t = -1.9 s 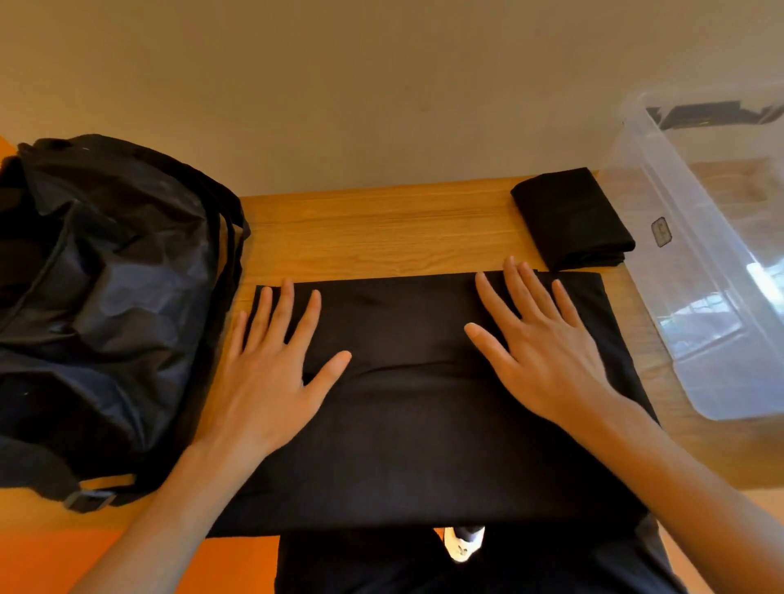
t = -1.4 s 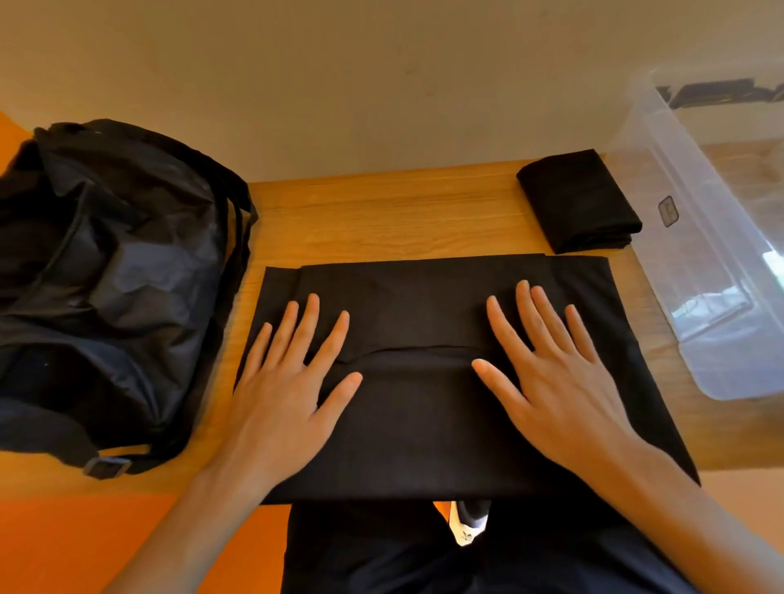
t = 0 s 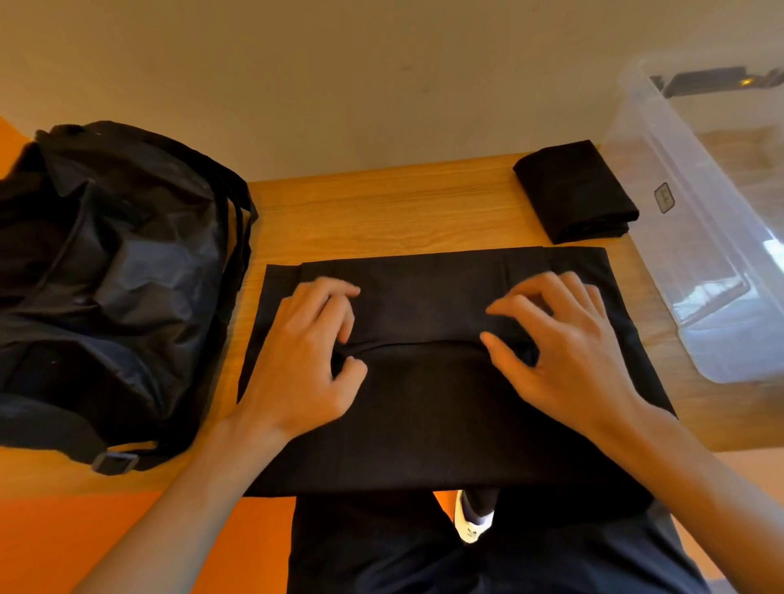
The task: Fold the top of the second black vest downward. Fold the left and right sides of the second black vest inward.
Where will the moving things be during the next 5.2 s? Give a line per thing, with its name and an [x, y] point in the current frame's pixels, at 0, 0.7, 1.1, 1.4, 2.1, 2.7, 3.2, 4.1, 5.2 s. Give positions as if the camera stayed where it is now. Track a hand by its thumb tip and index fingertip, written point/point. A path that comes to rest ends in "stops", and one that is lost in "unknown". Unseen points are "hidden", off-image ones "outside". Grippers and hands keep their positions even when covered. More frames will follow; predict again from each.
black fabric vest: [439, 365] [443, 367] [443, 367] [443, 367] [441, 367] [441, 376] [441, 381] [426, 326] [434, 313]
left hand: [358, 352]/[347, 344] [353, 304]/[334, 246] [340, 374]/[317, 306] [357, 443]/[347, 358] [274, 481]/[293, 442] [247, 492]/[257, 468] [227, 441]/[228, 427] [245, 271]/[246, 263] [419, 316]/[400, 259]
right hand: [486, 335]/[492, 306] [499, 282]/[505, 226] [539, 327]/[540, 266] [529, 408]/[523, 332] [583, 476]/[574, 438] [653, 455]/[647, 433] [675, 425]/[670, 391] [641, 273]/[639, 266] [421, 307]/[427, 258]

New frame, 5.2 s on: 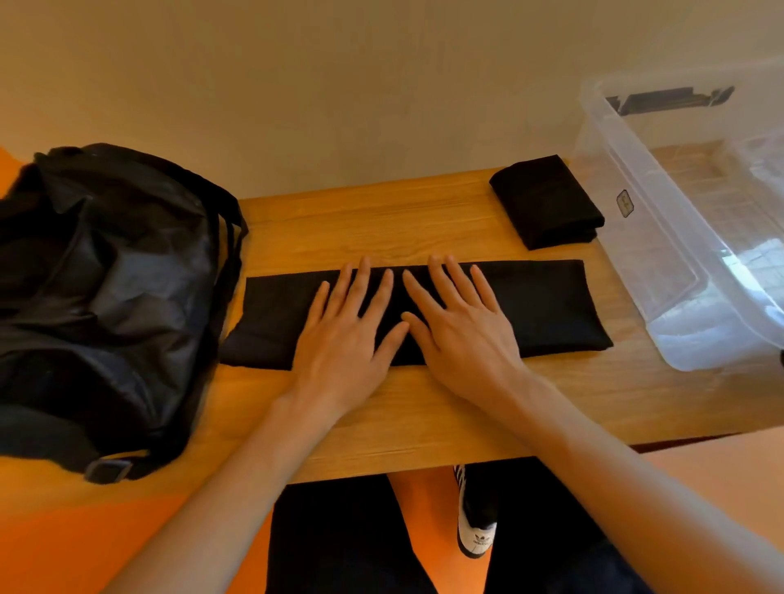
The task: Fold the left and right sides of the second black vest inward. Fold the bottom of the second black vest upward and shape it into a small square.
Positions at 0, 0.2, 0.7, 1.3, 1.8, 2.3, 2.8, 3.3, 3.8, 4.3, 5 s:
black fabric vest: [414, 312] [414, 312] [414, 312] [414, 312] [428, 319] [425, 325] [433, 309] [429, 299] [435, 298] [446, 309] [436, 330]
left hand: [404, 320]/[385, 268] [350, 329]/[318, 275] [405, 368]/[364, 306] [335, 337]/[297, 287] [371, 325]/[322, 278] [381, 283]/[344, 241] [413, 271]/[395, 220] [423, 243]/[397, 195] [459, 233]/[447, 185] [444, 316]/[436, 255] [402, 455]/[422, 437]
right hand: [406, 311]/[411, 266] [466, 308]/[486, 257] [463, 306]/[490, 248] [499, 309]/[519, 251] [504, 321]/[516, 263] [493, 389]/[469, 321] [455, 406]/[458, 332] [436, 436]/[405, 354] [406, 453]/[380, 372] [453, 510]/[408, 420] [513, 455]/[498, 431]

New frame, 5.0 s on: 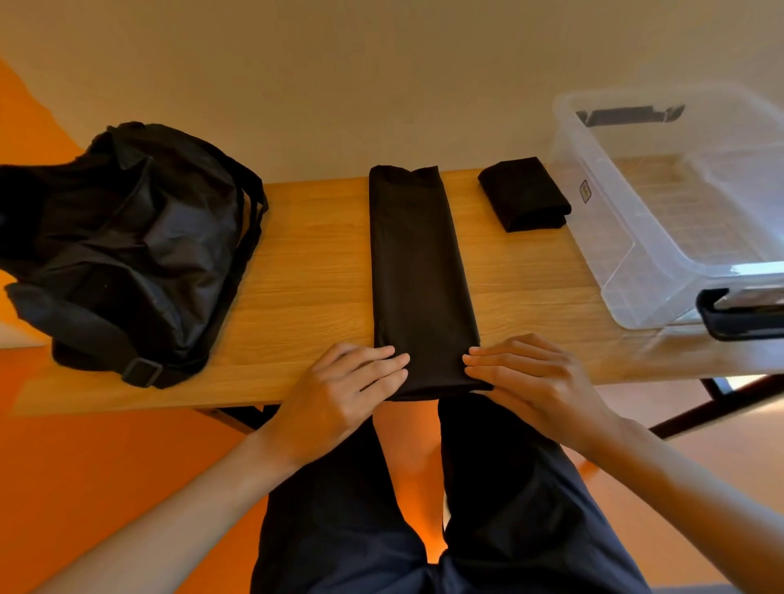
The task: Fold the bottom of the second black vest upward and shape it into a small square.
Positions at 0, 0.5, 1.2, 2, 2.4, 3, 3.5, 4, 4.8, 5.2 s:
black fabric vest: [419, 276] [419, 277] [415, 266] [413, 250] [414, 249] [410, 243] [409, 249] [411, 255] stops
left hand: [385, 383]/[403, 368] [392, 381]/[403, 377] [397, 327]/[393, 326] [381, 239]/[374, 259] [385, 240]/[375, 264] [384, 292]/[367, 277] [382, 304]/[370, 292] [393, 351]/[394, 321] [395, 366]/[392, 329] [401, 370]/[398, 329]
right hand: [478, 384]/[467, 365] [469, 394]/[455, 365] [472, 315]/[467, 315] [443, 237]/[452, 249] [440, 243]/[453, 254] [452, 290]/[468, 309] [432, 270]/[446, 262] [373, 258]/[384, 259] [365, 266]/[371, 260] [374, 265]/[378, 258]

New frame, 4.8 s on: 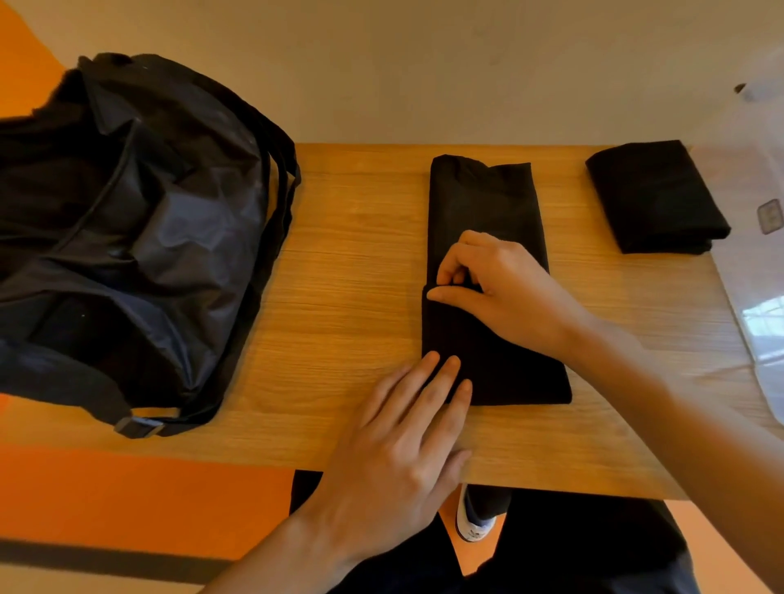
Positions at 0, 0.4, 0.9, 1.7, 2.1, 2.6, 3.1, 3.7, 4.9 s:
black fabric vest: [490, 282] [490, 281] [489, 284] [489, 284] [484, 296] [484, 304] [480, 303] [482, 296] [490, 306]
left hand: [462, 441]/[459, 383] [470, 449]/[468, 385] [503, 415]/[486, 332] [456, 217]/[446, 183] [450, 158]/[446, 166] [442, 155]/[428, 162] [451, 157]/[434, 174] [457, 160]/[455, 150] [426, 252]/[459, 231]
right hand: [430, 292]/[437, 282] [440, 290]/[445, 276] [521, 298]/[513, 246] [530, 224]/[540, 182] [515, 160]/[517, 169] [514, 162]/[529, 173] [511, 159]/[528, 193] [506, 154]/[506, 158] [537, 236]/[538, 214]

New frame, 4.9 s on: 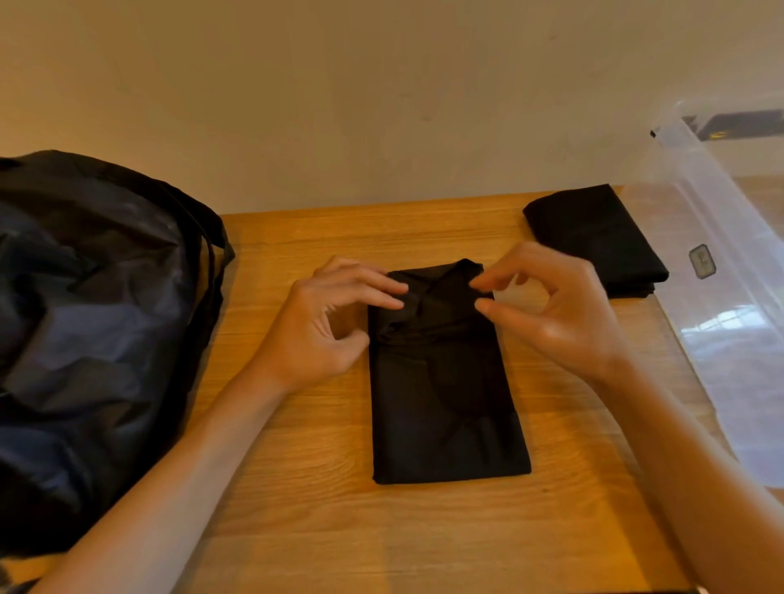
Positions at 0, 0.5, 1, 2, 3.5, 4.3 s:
left hand: [366, 324]/[397, 300] [353, 309]/[387, 262] [363, 289]/[394, 273] [435, 411]/[418, 373] [460, 367]/[412, 280] [415, 332]/[385, 248]
right hand: [475, 301]/[473, 277] [503, 279]/[474, 244] [503, 291]/[454, 274] [459, 297]/[432, 262] [420, 264]/[407, 226] [511, 293]/[502, 245]

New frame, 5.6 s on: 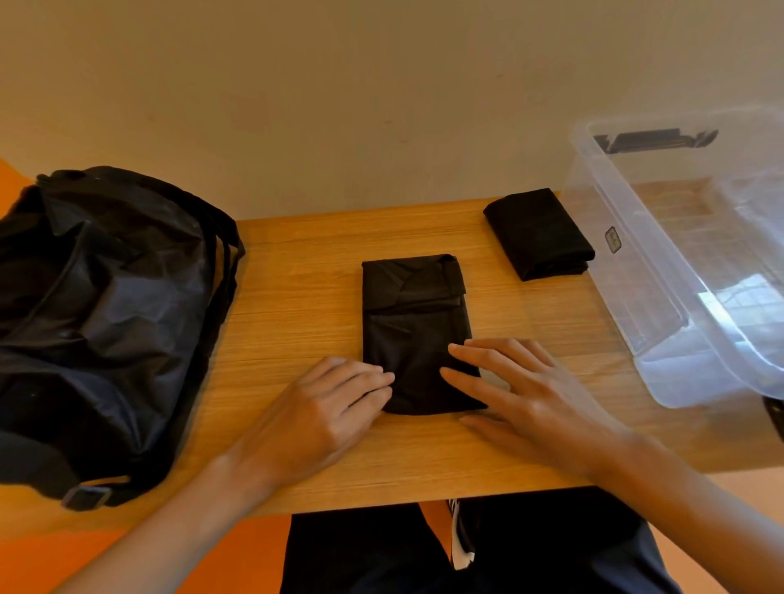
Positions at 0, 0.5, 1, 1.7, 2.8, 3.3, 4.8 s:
black fabric vest: [416, 333] [414, 339] [409, 330] [404, 310] [399, 310] [405, 309] [509, 289]
left hand: [381, 404]/[389, 389] [375, 419]/[390, 392] [384, 380]/[389, 364] [364, 279]/[357, 272] [399, 308]/[389, 262] [375, 278]/[364, 255] [495, 267]/[491, 257]
right hand: [467, 409]/[447, 369] [466, 400]/[447, 384] [470, 363]/[458, 345] [422, 265]/[422, 251] [398, 292]/[398, 253] [421, 261]/[432, 231] [533, 289]/[530, 278]

